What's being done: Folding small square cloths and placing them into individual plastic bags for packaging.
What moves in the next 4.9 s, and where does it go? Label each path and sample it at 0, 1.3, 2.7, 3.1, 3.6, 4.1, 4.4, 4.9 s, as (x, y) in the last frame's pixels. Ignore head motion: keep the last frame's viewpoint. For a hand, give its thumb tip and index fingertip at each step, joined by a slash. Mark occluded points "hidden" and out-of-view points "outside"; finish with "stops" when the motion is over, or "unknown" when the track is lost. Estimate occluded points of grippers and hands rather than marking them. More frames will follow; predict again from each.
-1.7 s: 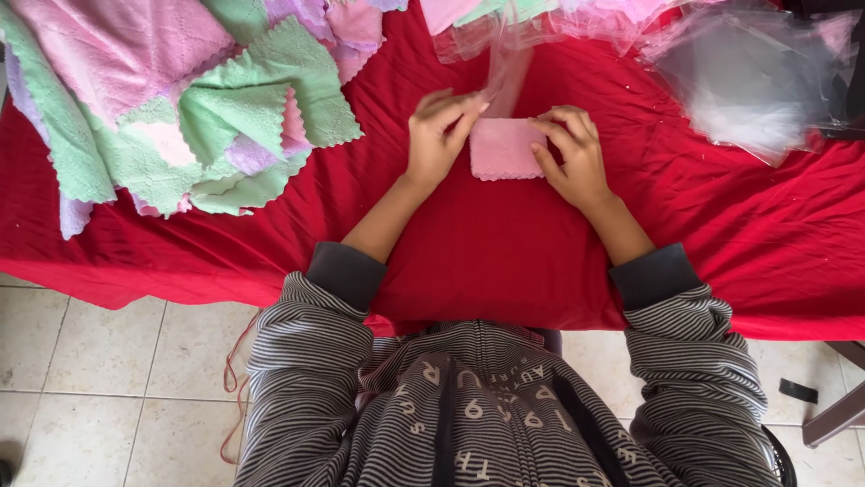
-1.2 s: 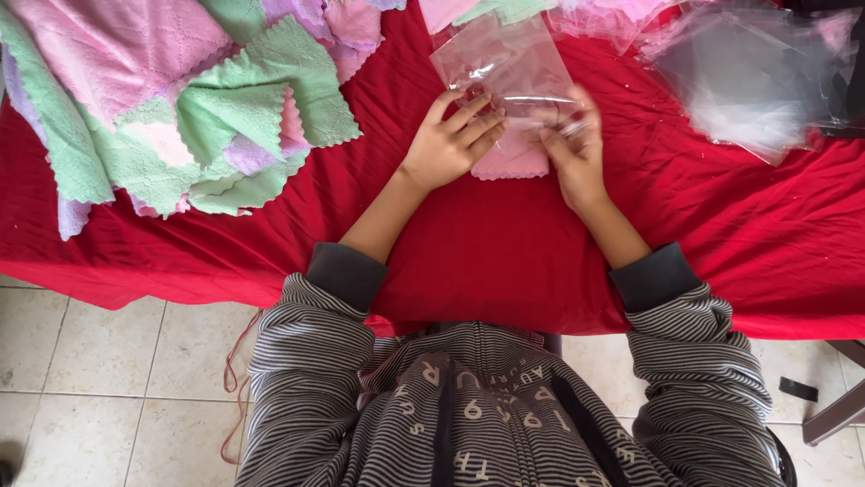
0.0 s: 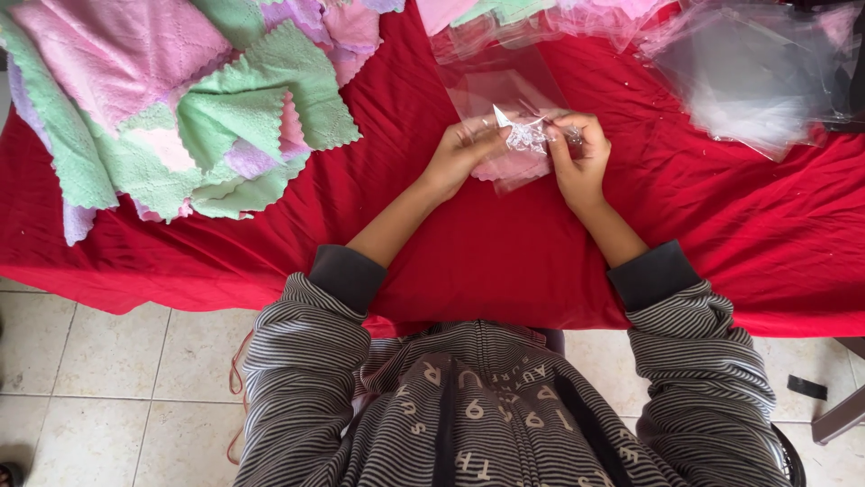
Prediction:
folded pink cloth: (512, 154) (536, 140) (524, 152) (523, 152) (510, 110) (501, 101) (492, 90) (499, 100)
clear plastic bag: (506, 106) (462, 83) (493, 83) (487, 90) (446, 75) (488, 91) (489, 92) (496, 104)
left hand: (509, 130)/(513, 111) (484, 117)/(489, 95) (508, 142)/(515, 121) (511, 150)/(513, 128) (489, 115)/(485, 90) (522, 163)/(524, 161) (523, 153)/(528, 148) (510, 158)/(516, 155)
right hand: (550, 128)/(558, 124) (550, 127)/(563, 104) (553, 120)/(544, 116) (555, 120)/(568, 129) (530, 144)/(527, 124) (535, 134)/(529, 129) (539, 134)/(532, 120) (531, 133)/(535, 114)

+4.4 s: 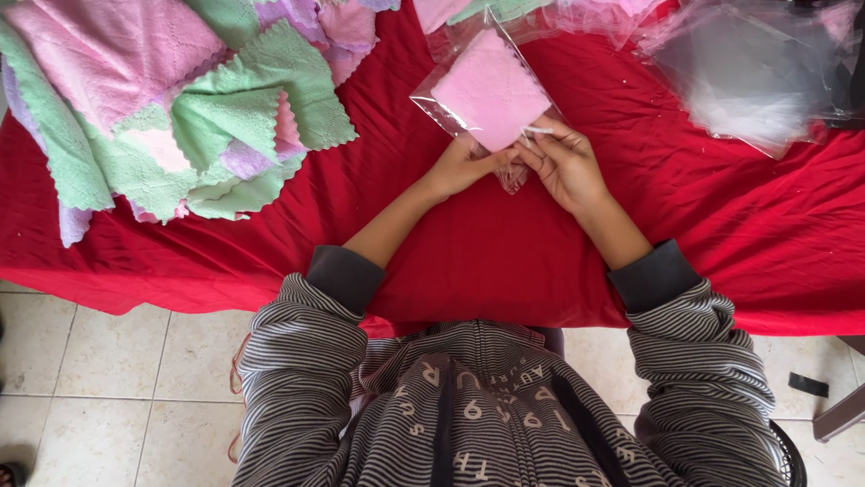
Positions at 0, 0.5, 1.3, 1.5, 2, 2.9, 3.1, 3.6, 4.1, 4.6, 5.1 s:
folded pink cloth: (489, 89) (496, 100) outside (415, 3) (411, 19) stops
clear plastic bag: (487, 92) (493, 104) (431, 13) (419, 19) (414, 33) stops
green cloth with pink reverse side: (262, 91) (262, 91) (262, 91) (262, 91) (262, 91) (409, 137) (434, 141) (493, 136) (501, 120) (502, 124) (500, 150)
left hand: (521, 153)/(526, 148) (508, 158)/(514, 154) (412, 11)/outside (413, 38)/(388, 20) (309, 85)/(320, 36) (520, 160)/(520, 145) (498, 122)/(492, 98) (430, 119)/(412, 92) (436, 113)/(428, 60) (431, 154)/(417, 74) (431, 129)/(419, 92)
right hand: (538, 134)/(530, 119) (530, 132)/(533, 113) (544, 131)/(544, 114) (543, 130)/(542, 112) (542, 130)/(540, 113) (501, 174)/(498, 143) (526, 139)/(520, 128) (568, 115)/(601, 92) (581, 121)/(589, 79) (583, 128)/(590, 82) (605, 103)/(592, 88)

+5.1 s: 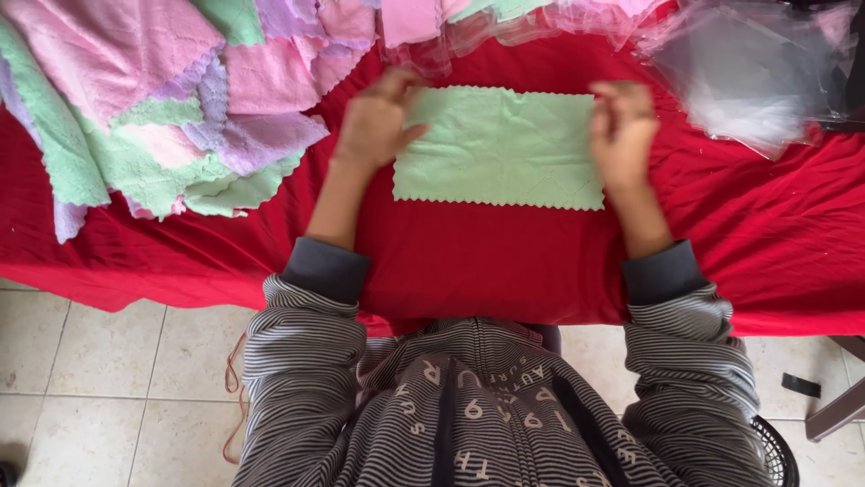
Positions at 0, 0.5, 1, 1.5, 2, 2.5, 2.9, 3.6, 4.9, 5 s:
green cloth with pink reverse side: (500, 147) (500, 143) (500, 143) (500, 143) (500, 143) (500, 143) (500, 143) (500, 143) (497, 132) (498, 122)
left hand: (431, 126)/(418, 88) (490, 150)/(484, 106) (475, 143)/(463, 98) (494, 158)/(484, 109) (511, 156)/(509, 119) (483, 142)/(458, 96) (500, 154)/(494, 118) (503, 169)/(498, 120) (405, 168)/(430, 150) (413, 153)/(424, 154)
right hand: (607, 101)/(594, 87) (512, 139)/(527, 101) (538, 127)/(538, 104) (537, 131)/(559, 101) (498, 170)/(492, 140) (554, 124)/(586, 82) (495, 166)/(497, 122) (502, 156)/(496, 120) (584, 142)/(570, 136) (595, 129)/(587, 121)

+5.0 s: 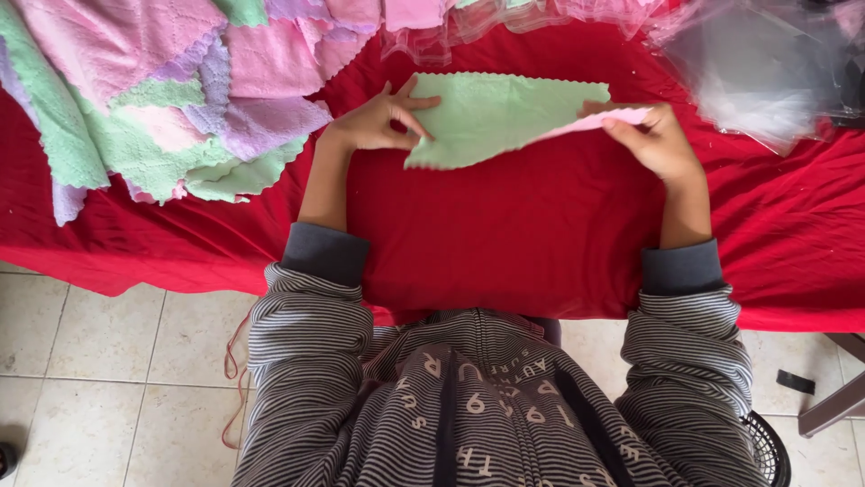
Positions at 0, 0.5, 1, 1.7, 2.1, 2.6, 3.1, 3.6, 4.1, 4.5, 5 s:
green cloth with pink reverse side: (507, 114) (542, 134) (512, 144) (509, 142) (509, 142) (509, 142) (506, 143) (530, 143) stops
left hand: (419, 145)/(430, 145) (425, 102)/(401, 114) (424, 109)/(419, 57) (506, 157)/(510, 114) (453, 104)/(438, 69) (469, 147)/(461, 86) (425, 154)/(424, 108) (508, 154)/(510, 99) (502, 141)/(521, 116) (488, 173)/(500, 111) (482, 203)/(498, 95)
right hand: (605, 122)/(596, 114) (668, 95)/(664, 82) (600, 106)/(610, 79) (523, 138)/(527, 104) (591, 113)/(609, 83) (547, 129)/(558, 93) (556, 118)/(547, 103) (538, 123)/(526, 111) (523, 146)/(519, 119) (514, 145)/(511, 119) (512, 173)/(500, 157)

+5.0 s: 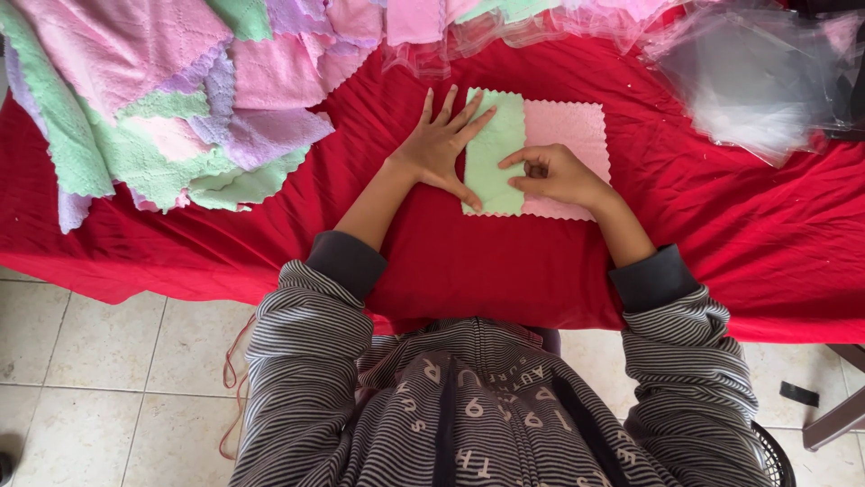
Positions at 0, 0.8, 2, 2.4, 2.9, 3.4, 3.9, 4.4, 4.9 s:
green cloth with pink reverse side: (534, 156) (534, 156) (503, 151) (501, 151) (498, 151) (499, 153) (497, 153) (499, 151) (511, 136)
left hand: (480, 213)/(496, 107) (475, 213)/(489, 104) (505, 153)/(492, 136) (491, 169)/(491, 129) (494, 204)/(502, 134) (488, 222)/(497, 126) (488, 217)/(499, 134) (465, 194)/(497, 166) (489, 149)/(485, 150)
right hand: (509, 184)/(498, 168) (487, 192)/(491, 131) (523, 139)/(511, 107) (506, 155)/(499, 126) (507, 148)/(512, 111) (522, 235)/(505, 130) (539, 144)/(527, 110) (520, 183)/(507, 171) (534, 139)/(525, 144)

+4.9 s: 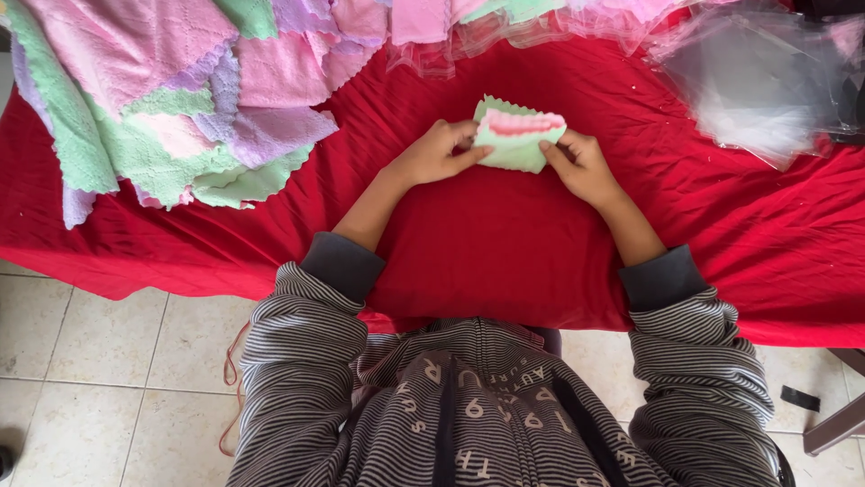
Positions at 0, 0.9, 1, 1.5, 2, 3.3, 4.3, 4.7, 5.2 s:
clear plastic bag: hidden hidden hidden hidden hidden (711, 80) (511, 75) (517, 111) (495, 201)
left hand: (494, 150)/(490, 151) (507, 164)/(521, 141) (504, 165)/(521, 142) (494, 164)/(509, 126) (488, 111)/(483, 92) (506, 174)/(530, 156) (497, 119)/(510, 87) (493, 117)/(500, 93) (497, 186)/(509, 164)
right hand: (539, 140)/(530, 145) (542, 137)/(559, 115) (533, 137)/(548, 97) (512, 168)/(525, 116) (541, 131)/(537, 115) (684, 110)/(693, 117) (508, 147)/(514, 125) (589, 106)/(585, 90) (540, 160)/(526, 146)

